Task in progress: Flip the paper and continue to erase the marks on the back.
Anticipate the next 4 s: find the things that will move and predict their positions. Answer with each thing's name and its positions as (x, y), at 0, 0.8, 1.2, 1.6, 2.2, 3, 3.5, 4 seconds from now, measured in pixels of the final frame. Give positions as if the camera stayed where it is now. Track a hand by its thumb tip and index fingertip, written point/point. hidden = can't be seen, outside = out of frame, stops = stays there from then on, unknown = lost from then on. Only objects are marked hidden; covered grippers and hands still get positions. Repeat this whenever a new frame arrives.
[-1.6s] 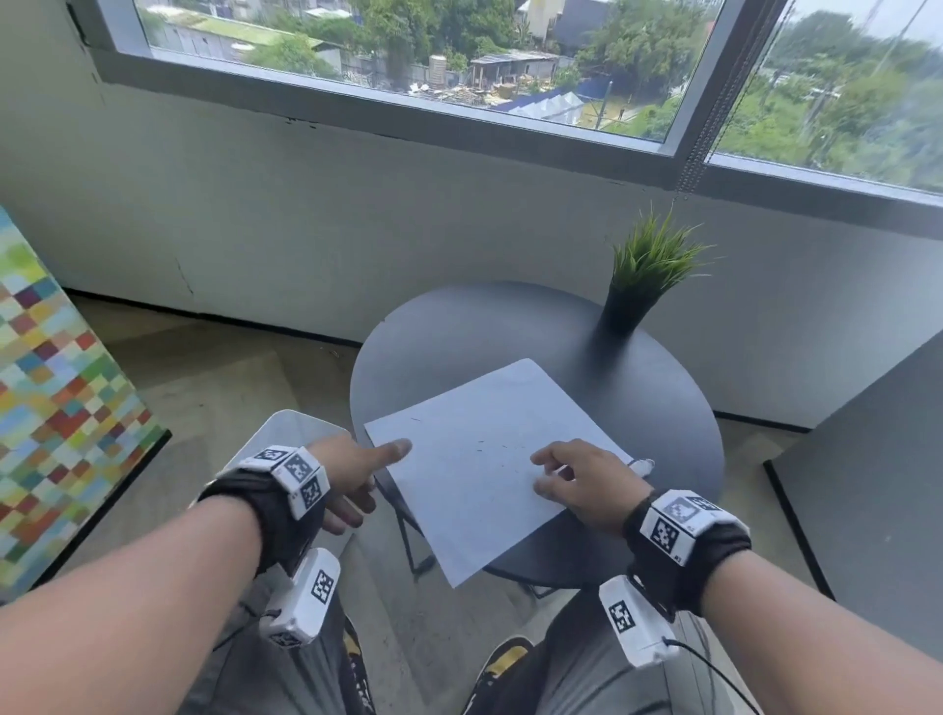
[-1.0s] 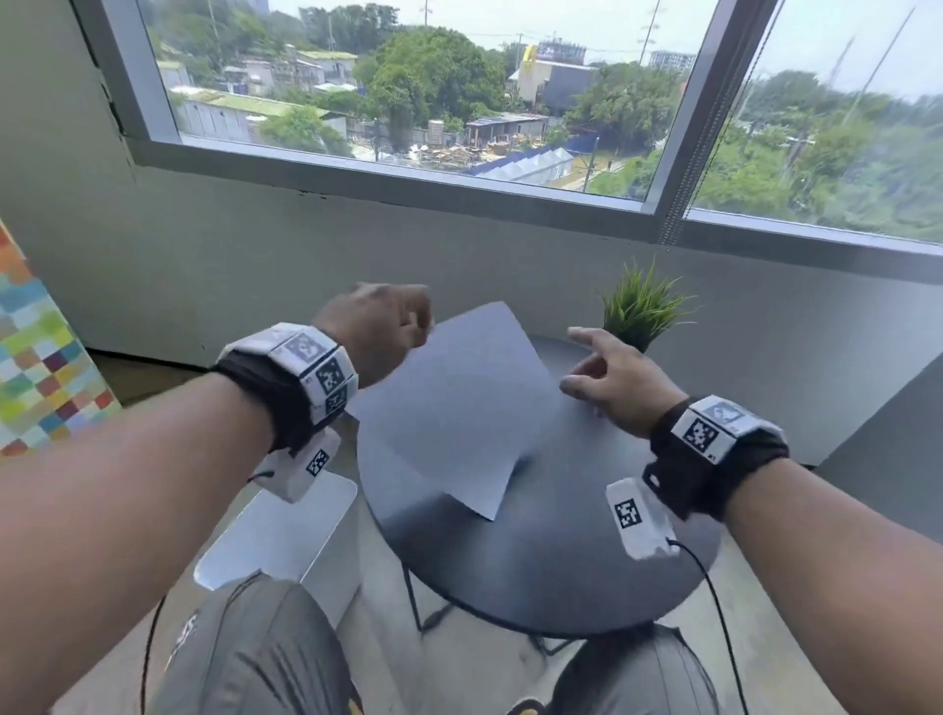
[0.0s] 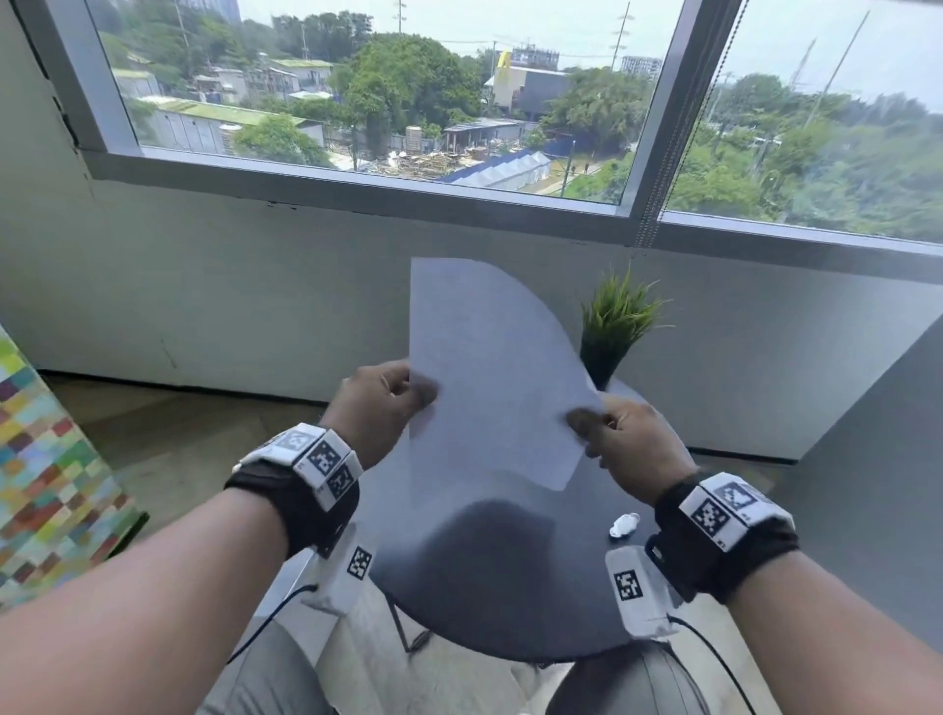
white sheet of paper: (489, 376) (469, 522) (485, 534) (455, 572) (436, 563) (433, 569) stops
small white eraser: (625, 525) (617, 518) (586, 491) (554, 498) (541, 541) (541, 533) (541, 529) (526, 553)
left hand: (434, 393)/(432, 399) (421, 500)/(415, 438) (450, 559)/(433, 516) (502, 567)/(493, 505) (516, 587)/(531, 511) (508, 590)/(500, 482) (511, 589)/(519, 492) (514, 589)/(523, 493)
right hand: (570, 413)/(578, 437) (617, 516)/(611, 512) (586, 497)/(582, 494) (553, 499)/(544, 493) (542, 541)/(546, 534) (508, 532)/(496, 511) (554, 533)/(552, 528) (549, 565)/(532, 550)

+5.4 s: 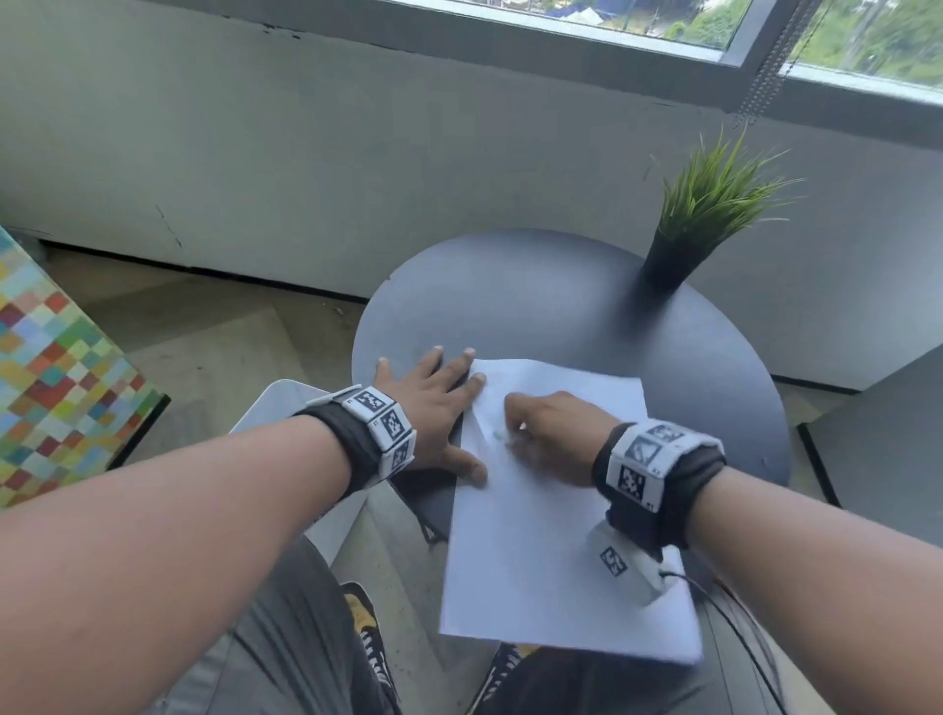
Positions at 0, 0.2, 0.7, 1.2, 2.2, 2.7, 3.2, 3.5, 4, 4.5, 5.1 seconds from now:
white sheet of paper: (557, 509) (556, 504) (555, 500) (570, 469) (561, 472) (542, 514) (536, 520) (535, 522) (543, 503) (536, 501) (539, 472)
small white eraser: (505, 436) (557, 398) (525, 441) (556, 423) (508, 528) (559, 489) (530, 458) (523, 466) (580, 426) (538, 484) (541, 494)
left hand: (493, 476)/(483, 373) (494, 475)/(481, 369) (508, 507)/(508, 384) (509, 511)/(520, 398) (489, 540)/(518, 419) (523, 523)/(518, 403) (511, 534)/(521, 397) (511, 533)/(527, 397) (522, 524)/(547, 400) (526, 525)/(561, 403) (519, 536)/(542, 402)
right hand: (514, 434)/(523, 429) (557, 392)/(575, 399) (531, 441)/(546, 436) (555, 420)/(575, 424) (543, 526)/(536, 521) (554, 486)/(576, 482) (530, 451)/(543, 449) (531, 469)/(543, 466) (576, 426)/(592, 429) (558, 484)/(557, 477) (554, 492)/(557, 485)

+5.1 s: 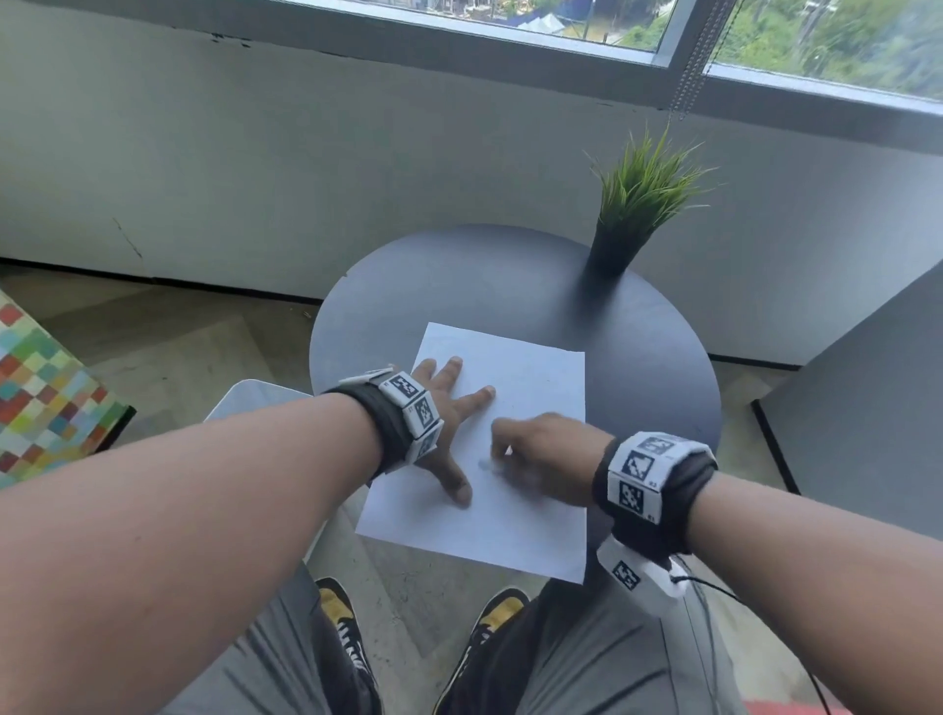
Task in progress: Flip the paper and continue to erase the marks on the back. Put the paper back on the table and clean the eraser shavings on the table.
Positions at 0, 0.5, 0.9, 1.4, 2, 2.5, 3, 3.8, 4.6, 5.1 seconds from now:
white sheet of paper: (489, 445) (492, 431) (493, 430) (491, 426) (487, 441) (451, 461) (445, 463) (462, 467) (440, 440) (457, 319)
small white eraser: (491, 464) (528, 409) (532, 405) (507, 494) (576, 421) (572, 400) (554, 419) (610, 407) (623, 406) (623, 406)
left hand: (471, 503)/(492, 382) (480, 488)/(487, 381) (477, 506)/(492, 385) (481, 514)/(499, 385) (456, 520)/(497, 401) (509, 490)/(522, 386) (501, 500)/(521, 387) (515, 453)/(499, 375) (364, 375)/(365, 372) (373, 319)/(371, 320)
right hand: (502, 461)/(506, 455) (529, 404)/(547, 407) (532, 408)/(541, 405) (504, 508)/(511, 499) (569, 415)/(587, 416) (563, 398)/(580, 398) (547, 415)/(566, 415) (609, 403)/(618, 406) (530, 426)/(549, 382) (555, 348)/(555, 366)

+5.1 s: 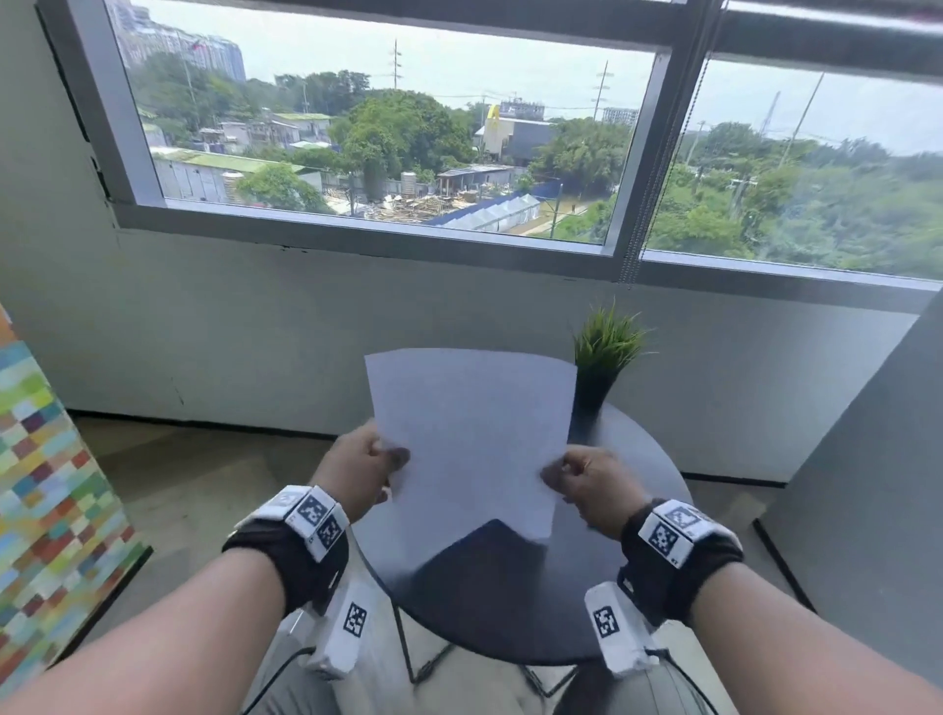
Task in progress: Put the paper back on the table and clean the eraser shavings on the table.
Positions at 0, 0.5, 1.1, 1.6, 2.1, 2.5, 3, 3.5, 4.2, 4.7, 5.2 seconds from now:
white sheet of paper: (469, 450) (480, 470) (479, 438) (504, 425) (487, 406) stops
small white eraser: (608, 519) (608, 519) (603, 478) (580, 432) (572, 435) stops
left hand: (406, 452)/(405, 453) (416, 461)/(408, 440) (437, 447)/(432, 412) (485, 462)/(470, 446) (487, 479)/(455, 437) (510, 522)/(495, 492) (477, 532)/(452, 480) (475, 530)/(477, 478) (486, 551)/(488, 517) (549, 538)/(556, 496) (534, 536)/(505, 546)
right hand: (544, 469)/(545, 484) (611, 484)/(594, 478) (596, 476)/(612, 483) (577, 430)/(584, 433) (583, 476)/(604, 464) (586, 516)/(605, 486) (513, 559)/(522, 519) (504, 525)/(485, 510) (547, 562)/(567, 519) (533, 603)/(523, 548) (589, 630)/(577, 556)

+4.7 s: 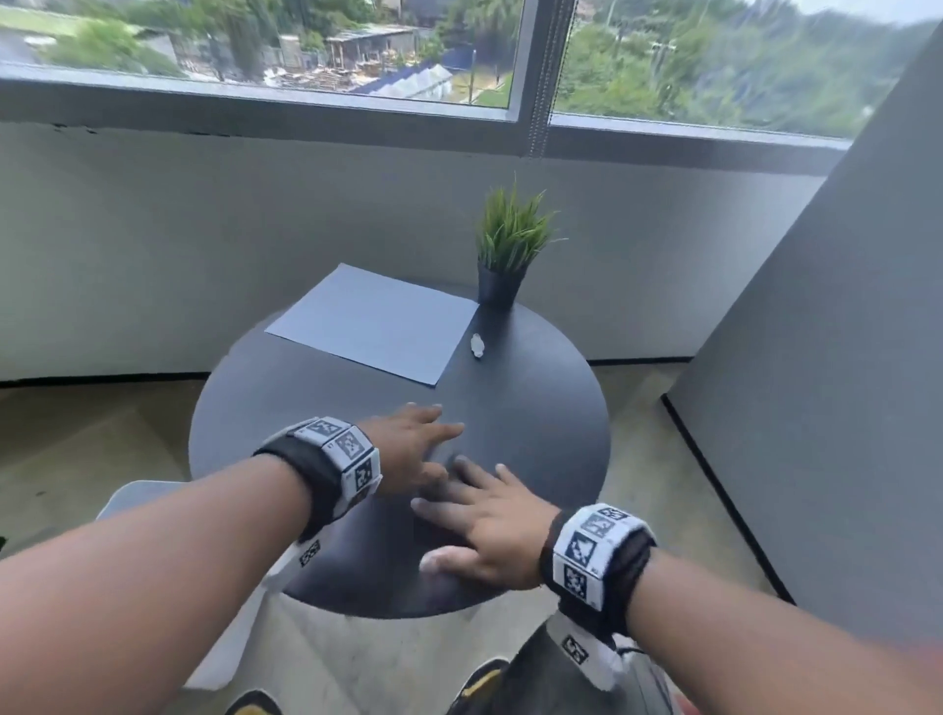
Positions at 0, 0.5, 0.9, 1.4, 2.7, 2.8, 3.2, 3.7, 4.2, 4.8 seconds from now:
white plastic waste bin: (184, 568) (184, 568) (184, 568) (174, 577) (216, 591) (213, 591) (215, 596) (206, 600) (201, 605) (207, 608)
left hand: (450, 473)/(458, 422) (418, 489)/(397, 492) (357, 514)/(345, 498) (153, 510)/(110, 520) (121, 577)/(126, 579) (119, 574)/(127, 577) (114, 592)/(117, 603) (110, 592)/(108, 604) (102, 599)/(105, 604) (114, 596)/(123, 593)
right hand: (427, 558)/(418, 492) (489, 579)/(481, 489) (355, 579)/(390, 498) (354, 531)/(381, 461) (394, 504)/(452, 464) (348, 514)/(412, 470) (294, 503)/(353, 457) (324, 528)/(379, 479) (199, 631)/(223, 521) (397, 463)/(438, 410)

